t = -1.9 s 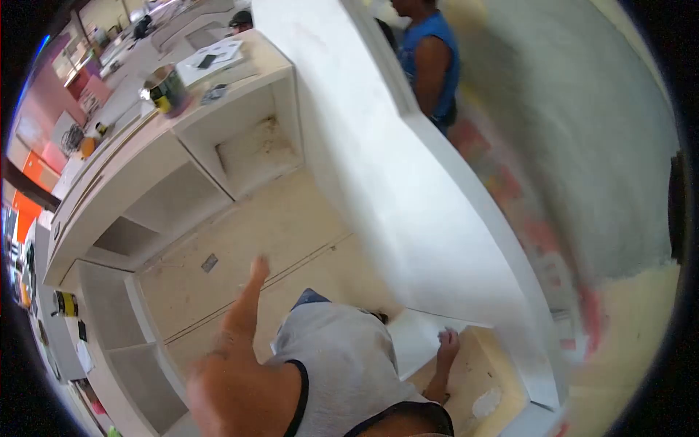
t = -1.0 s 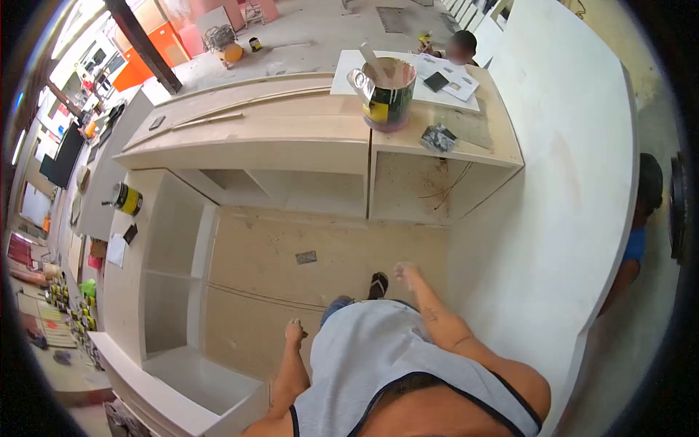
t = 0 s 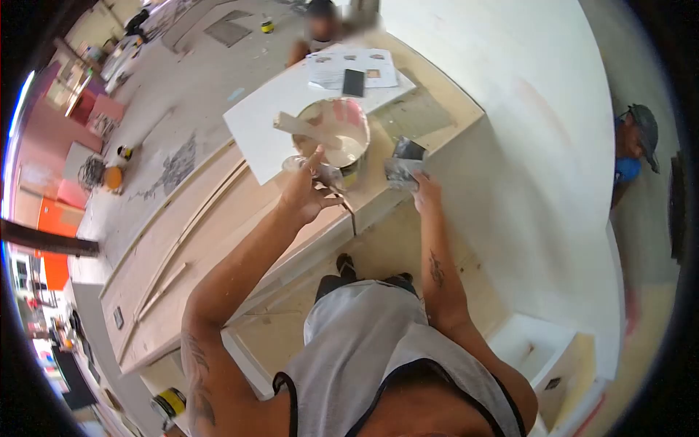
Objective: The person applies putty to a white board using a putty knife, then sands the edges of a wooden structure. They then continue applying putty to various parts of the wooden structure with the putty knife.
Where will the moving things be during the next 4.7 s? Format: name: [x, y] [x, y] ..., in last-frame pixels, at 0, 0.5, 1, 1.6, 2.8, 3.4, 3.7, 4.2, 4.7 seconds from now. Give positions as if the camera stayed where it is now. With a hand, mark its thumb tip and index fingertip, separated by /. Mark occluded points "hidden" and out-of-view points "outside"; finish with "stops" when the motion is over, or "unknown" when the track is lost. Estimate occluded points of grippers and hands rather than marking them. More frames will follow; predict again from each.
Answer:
open putty can with stir stick: [331, 140] [324, 161] [456, 253] [559, 335] [564, 398] stops
gray putty-smeared scraper blade: [402, 174] [432, 214] [472, 348] [488, 368] [545, 413] [546, 407] stops
dark metal scraper blade: [408, 152] [446, 194] [483, 340] [498, 371] [549, 418] [551, 411] stops
left hand: [321, 150]/[328, 163] [304, 185]/[309, 191] [438, 286]/[439, 276] [563, 325]/[561, 325] [574, 390]/[571, 387] [574, 383]/[572, 382] [576, 389]/[574, 386] [577, 368]/[574, 362] [575, 367]/[572, 365]
right hand: [414, 173]/[414, 170] [451, 220]/[446, 214] [480, 353]/[478, 350] [495, 379]/[491, 377] [545, 420]/[544, 422] [547, 415]/[546, 415] [547, 415]/[547, 415] [548, 415]/[547, 415] [551, 410]/[547, 412]

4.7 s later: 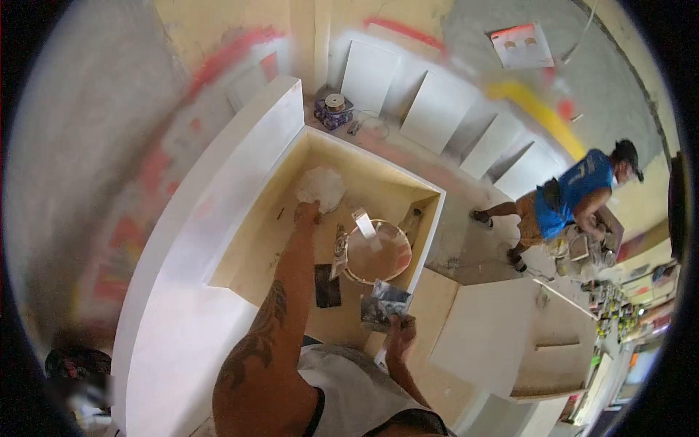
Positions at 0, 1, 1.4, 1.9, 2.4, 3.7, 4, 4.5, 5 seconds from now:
gray putty-smeared scraper blade: [380, 314] [372, 313] [372, 313] [369, 314] [373, 311] [259, 287] [298, 310] [305, 296] [283, 307]
dark metal scraper blade: [392, 294] [377, 295] [377, 295] [371, 295] [370, 293] [367, 277] [376, 274] [329, 297] [321, 290]
round white rag: [320, 189] [293, 229] [298, 259] [278, 277] [281, 271] stops
left hand: [317, 201]/[316, 210] [284, 227]/[281, 219] [277, 247]/[283, 254] [245, 277]/[237, 261] [146, 302]/[135, 282] [244, 292]/[252, 282] [276, 299]/[286, 289] [284, 286]/[295, 280] [258, 300]/[260, 287]
right hand: [394, 317]/[398, 322] [381, 318]/[388, 320] [381, 317]/[388, 320] [379, 318]/[385, 320] [381, 317]/[388, 314] [366, 300]/[372, 288] [369, 289]/[379, 269] [324, 302]/[321, 286] [315, 302]/[315, 284]

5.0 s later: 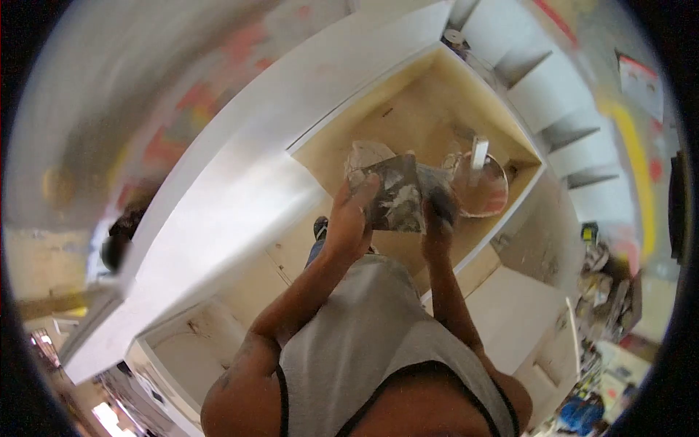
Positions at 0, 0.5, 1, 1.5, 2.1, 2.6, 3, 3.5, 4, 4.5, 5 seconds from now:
gray putty-smeared scraper blade: [393, 194] [357, 205] [384, 218] [374, 227] [350, 228] [345, 215] [371, 207] [405, 195] [438, 184] [465, 176] [480, 176]
dark metal scraper blade: [436, 193] [394, 216] [415, 224] [474, 206] [473, 171] [484, 195] [490, 198] [494, 196] [517, 194] [550, 198] [571, 210]
left hand: [372, 176]/[374, 165] [343, 189]/[352, 181] [353, 207]/[364, 206] [352, 214]/[363, 207] [332, 224]/[344, 217] [334, 212]/[340, 215] [360, 200]/[362, 178] [359, 226]/[364, 208] [433, 167]/[436, 172] [460, 157]/[461, 161] [478, 156]/[479, 160]
right hand: [425, 203]/[430, 185] [386, 219]/[390, 203] [415, 217]/[409, 206] [464, 222]/[469, 211] [461, 188]/[463, 182] [490, 202]/[498, 190] [494, 207]/[501, 202] [497, 205]/[501, 202] [526, 210]/[526, 197] [551, 207]/[550, 198] [566, 217]/[569, 209]

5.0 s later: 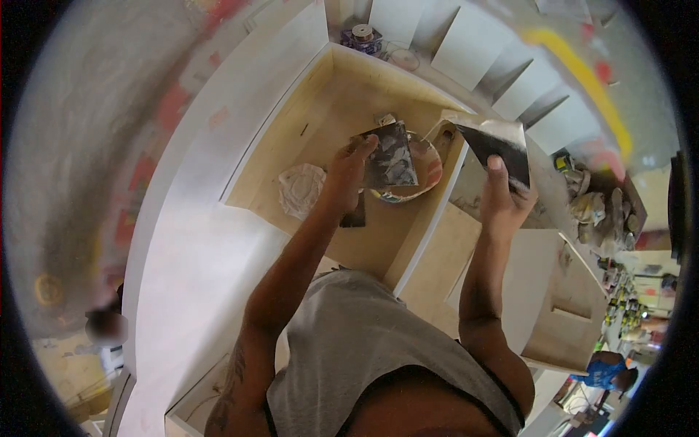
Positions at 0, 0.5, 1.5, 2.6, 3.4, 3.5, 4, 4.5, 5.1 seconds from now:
gray putty-smeared scraper blade: [386, 156] [394, 164] [300, 226] [194, 286] [214, 335] [219, 334] [217, 306] [218, 278] [219, 280]
dark metal scraper blade: [495, 149] [442, 155] [343, 218] [276, 259] [238, 290] [251, 240] [259, 88] [266, 83] [217, 133]
left hand: [373, 138]/[380, 141] [370, 143]/[394, 140] [276, 227]/[279, 212] [204, 304]/[187, 280] [225, 345]/[217, 328] [227, 343]/[215, 323] [217, 320]/[214, 299] [217, 286]/[215, 270] [219, 285]/[222, 275]
right hand: [491, 158]/[493, 148] [432, 179]/[430, 165] [335, 238]/[329, 205] [294, 267]/[289, 248] [238, 294]/[235, 271] [246, 242]/[245, 226] [257, 92]/[259, 79] [264, 89]/[260, 73] [225, 152]/[214, 122]

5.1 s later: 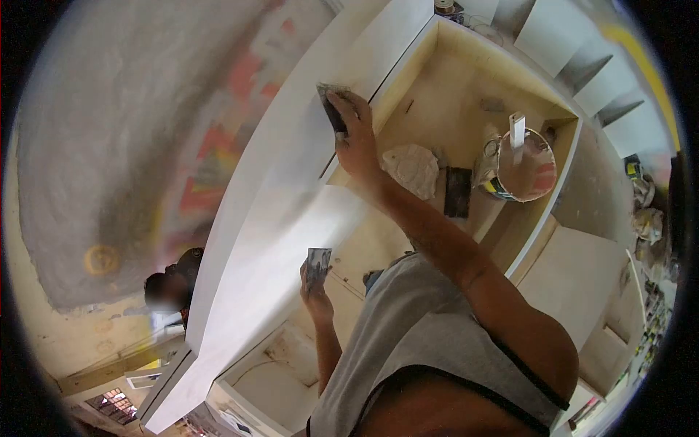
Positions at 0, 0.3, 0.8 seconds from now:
gray putty-smeared scraper blade: [318, 269] [314, 272] [299, 283]
dark metal scraper blade: [333, 108] [310, 145] [284, 193]
left hand: [318, 274]/[320, 263] [315, 281]/[315, 268] [300, 295]/[295, 278]
right hand: [341, 131]/[332, 95] [318, 168]/[303, 134] [291, 214]/[274, 186]

